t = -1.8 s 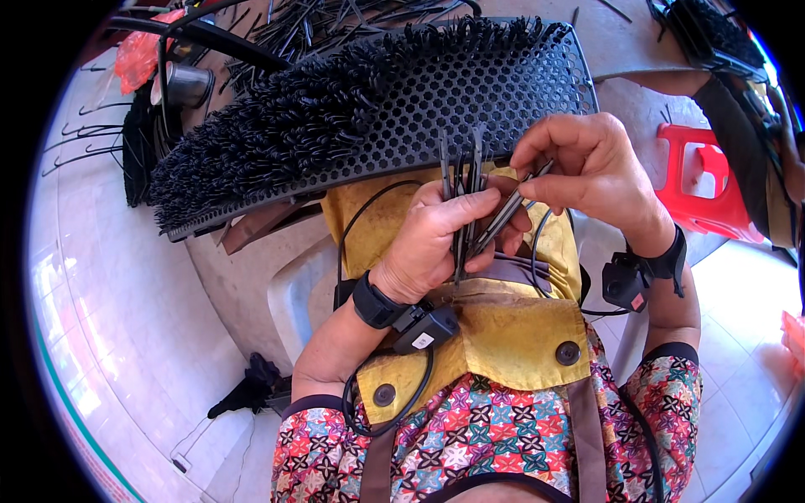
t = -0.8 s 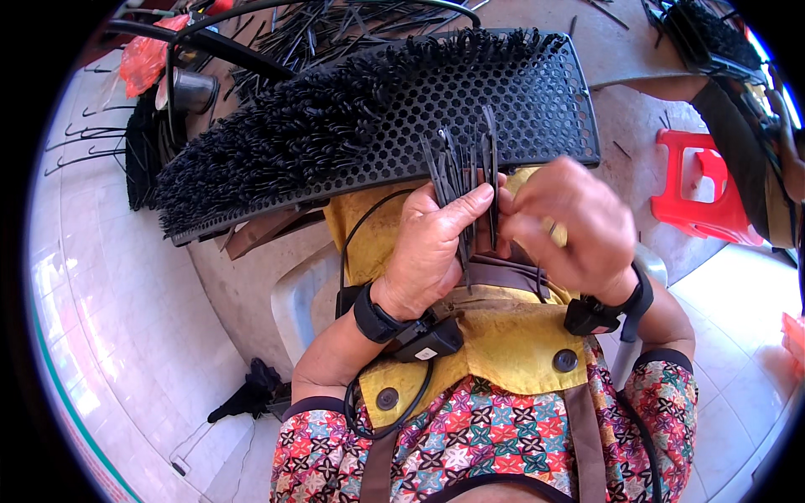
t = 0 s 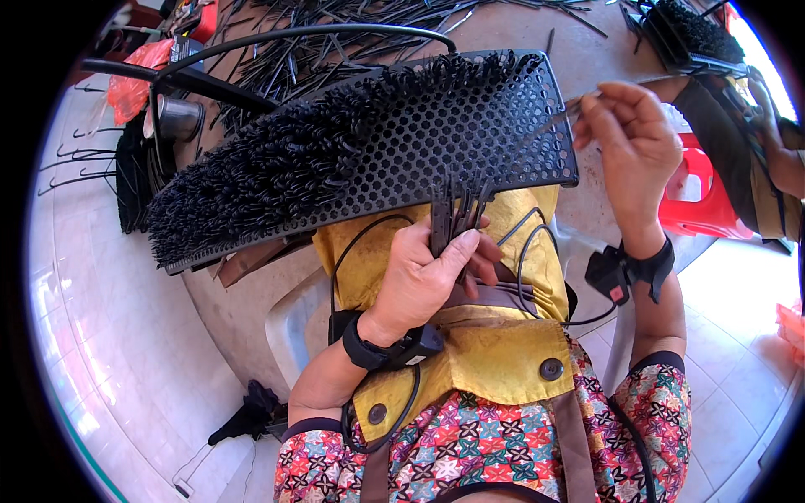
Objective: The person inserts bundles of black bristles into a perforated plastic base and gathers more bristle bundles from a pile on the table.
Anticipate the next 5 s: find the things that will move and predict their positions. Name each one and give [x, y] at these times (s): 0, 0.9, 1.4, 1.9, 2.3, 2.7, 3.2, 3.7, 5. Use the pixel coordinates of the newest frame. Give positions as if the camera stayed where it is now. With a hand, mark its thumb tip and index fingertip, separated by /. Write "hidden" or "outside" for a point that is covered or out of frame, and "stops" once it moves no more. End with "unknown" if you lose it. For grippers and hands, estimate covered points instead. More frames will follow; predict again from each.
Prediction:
black bristle strip: hidden [480, 230] [511, 177] [518, 64] hidden hidden hidden hidden hidden
black bristle strip: hidden hidden hidden hidden hidden [506, 179] [523, 67] hidden hidden
left hand: [476, 234]/[486, 228] [480, 220]/[493, 221] [474, 216]/[490, 213] [459, 212]/[480, 208] [467, 211]/[487, 209] [470, 212]/[491, 215] [460, 213]/[479, 216] [476, 215]/[497, 216] [487, 224]/[506, 225]
right hand: [589, 99]/[595, 87] [493, 177]/[497, 154] [530, 144]/[533, 123] [533, 62]/[534, 40] [515, 75]/[514, 57] [524, 143]/[527, 129] [539, 65]/[535, 46] [502, 162]/[509, 144] [502, 170]/[503, 153]

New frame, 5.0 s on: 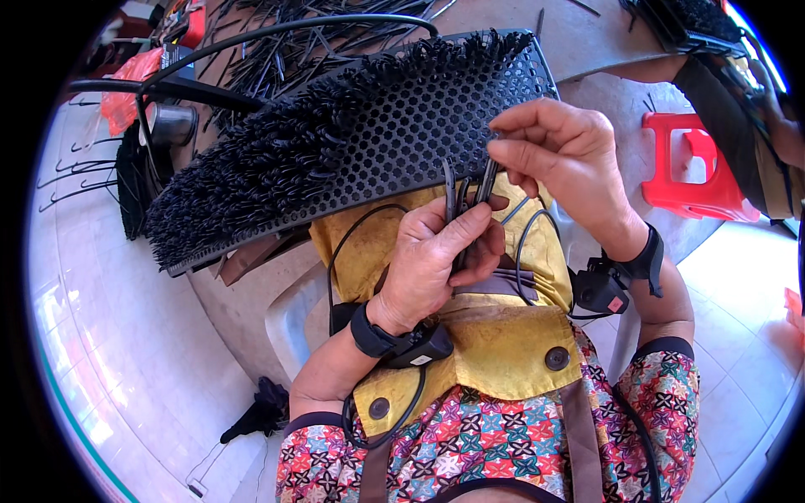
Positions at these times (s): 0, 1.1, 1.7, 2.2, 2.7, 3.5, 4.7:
small bundle of black bristles: [458, 214] [430, 208] [449, 219] [446, 205] [449, 200] [457, 212] [476, 224]
black bristle strip: hidden [535, 141] [528, 137] [551, 34] hidden hidden hidden
black bristle strip: hidden hidden hidden [479, 183] [483, 178] [529, 43] hidden
left hand: [481, 206]/[502, 206] [465, 206]/[476, 205] [484, 225]/[485, 228] [474, 198]/[486, 214] [477, 194]/[490, 208] [472, 204]/[494, 200] [493, 228]/[509, 217]
right hand: [494, 149]/[494, 132] [564, 84]/[567, 86] [579, 73]/[584, 71] [579, 22]/[585, 8] [524, 79]/[534, 59] [543, 45]/[549, 32] [616, 50]/[624, 34]

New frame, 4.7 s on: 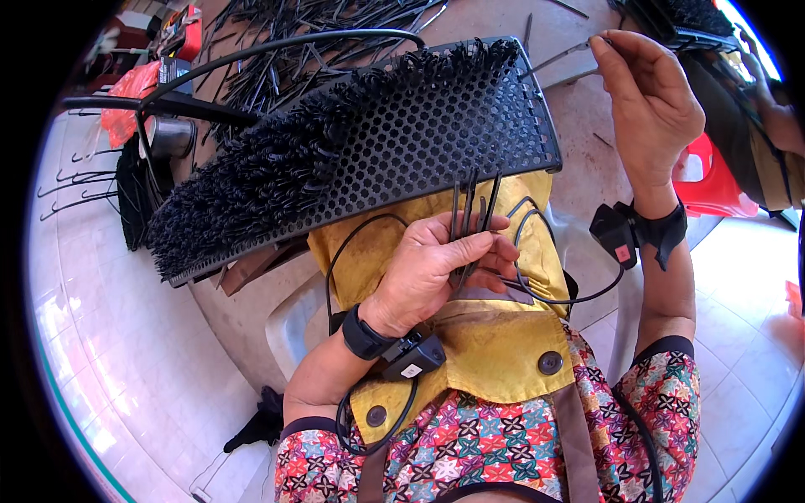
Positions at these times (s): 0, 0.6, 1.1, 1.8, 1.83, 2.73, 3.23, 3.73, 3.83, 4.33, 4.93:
small bundle of black bristles: [470, 229] [470, 221] [467, 221] [431, 220] [431, 220] [430, 210] [425, 207] [429, 217] [428, 214] [426, 208] [429, 265]
black bristle strip: [556, 58] [511, 50] hidden hidden hidden hidden hidden hidden hidden hidden hidden
black bristle strip: hidden hidden [492, 205] [420, 55] [413, 57] [344, 83] hidden hidden hidden hidden hidden
black bristle strip: hidden hidden hidden hidden hidden hidden hidden [403, 55] [388, 63] [368, 77] hidden
left hand: [487, 232]/[503, 222] [486, 226]/[505, 214] [487, 226]/[503, 221] [443, 218]/[464, 213] [444, 217]/[465, 213] [442, 212]/[464, 205] [437, 210]/[462, 203] [440, 208]/[461, 204] [440, 207]/[462, 203] [436, 204]/[460, 208] [425, 222]/[467, 265]
right hand: [603, 50]/[610, 34] [521, 58]/[520, 36] [489, 192]/[484, 166] [432, 35]/[436, 15] [425, 37]/[428, 18] [368, 79]/[364, 77] [402, 135]/[401, 115] [423, 42]/[423, 22] [402, 41]/[405, 31] [394, 80]/[368, 65] [472, 242]/[443, 202]

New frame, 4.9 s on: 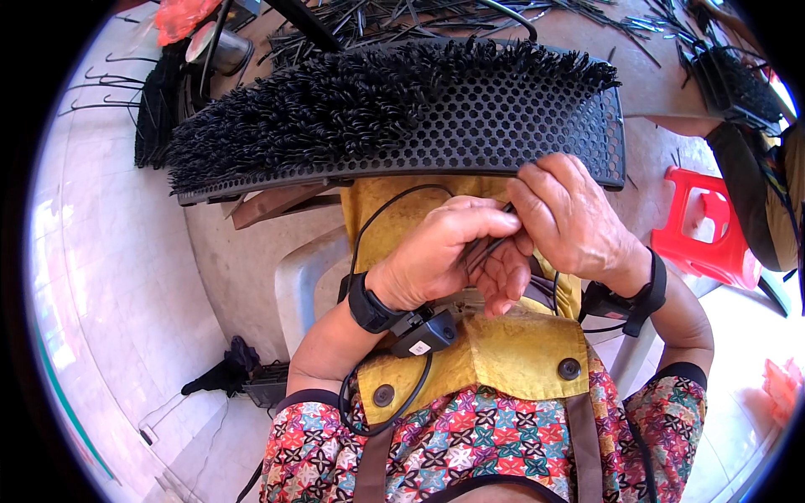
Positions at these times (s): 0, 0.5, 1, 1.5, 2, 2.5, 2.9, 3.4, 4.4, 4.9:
small bundle of black bristles: [488, 241] [482, 202] [467, 222] [448, 204] [448, 207] hidden hidden hidden hidden hidden
black bristle strip: hidden hidden [479, 218] [506, 17] [448, 31] hidden hidden hidden hidden hidden
black bristle strip: hidden hidden hidden hidden hidden [467, 139] [472, 30] hidden hidden hidden
left hand: [503, 197]/[527, 249] [487, 196]/[505, 198] [477, 206]/[492, 213] [452, 202]/[469, 187] [448, 200]/[468, 190] [454, 180]/[471, 171] [441, 187]/[457, 180] [432, 136]/[453, 128] [560, 16]/outside [560, 11]/outside
right hand: [527, 232]/[516, 186] [480, 234]/[485, 254] [482, 188]/[482, 168] [521, 14]/[526, 5] [461, 34]/[463, 30] [473, 101]/[477, 87] [478, 24]/[486, 11] [499, 40]/[514, 42] [636, 74]/[639, 79] [641, 74]/[643, 77]

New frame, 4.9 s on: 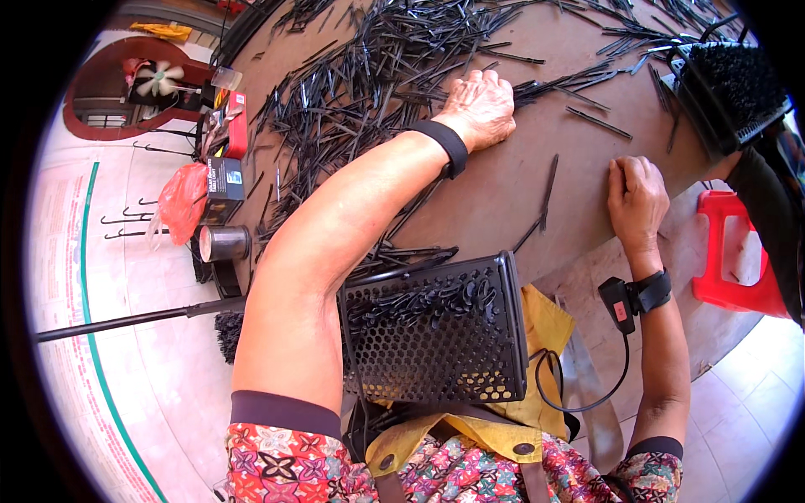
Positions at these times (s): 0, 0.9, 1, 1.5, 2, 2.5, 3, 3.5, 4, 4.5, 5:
large bundle of black bristles: hidden [420, 147] [420, 147] [425, 150] [433, 151] [372, 75] [350, 107] [357, 111] [345, 108] [350, 113] [354, 96]
left hand: [502, 110]/[493, 92] [420, 152]/[387, 86] [430, 153]/[386, 89] [416, 191]/[406, 110] [411, 168]/[415, 147] [361, 112]/[345, 90] [356, 79]/[357, 73] [355, 60]/[357, 62] [320, 63]/[322, 63] [316, 61]/[320, 61] [331, 64]/[340, 63]
right hand: [618, 164]/[622, 167] [624, 160]/[627, 162] [624, 161]/[627, 163] [624, 159]/[628, 162] [625, 159]/[630, 162] [590, 186]/[608, 170] [414, 79]/[452, 61] [344, 118]/[376, 97] [369, 166]/[395, 153] [393, 149]/[409, 169] [484, 61]/[491, 80]

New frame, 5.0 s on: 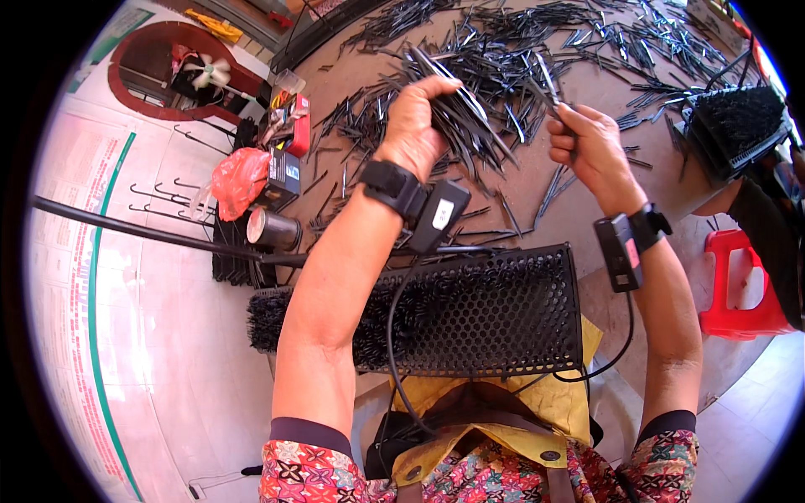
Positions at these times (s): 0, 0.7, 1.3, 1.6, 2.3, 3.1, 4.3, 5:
large bundle of black bristles: [458, 111] [469, 117] [458, 123] [436, 237] [412, 402] [436, 404] [428, 405] [429, 405]
black bristle strip: hidden hidden hidden hidden hidden [460, 399] [402, 318] hidden
left hand: [449, 80]/[453, 82] [483, 100]/[499, 96] [456, 92]/[473, 82] [442, 229]/[480, 194] [431, 434]/[427, 400] [442, 436]/[450, 397] [437, 436]/[437, 399] [441, 439]/[442, 401]
right hand: [556, 104]/[560, 118] [495, 115]/[495, 140] [505, 144]/[497, 161] [521, 282]/[505, 288] [449, 401]/[445, 381] [471, 381]/[471, 374] [412, 312]/[400, 311] [418, 331]/[416, 313]

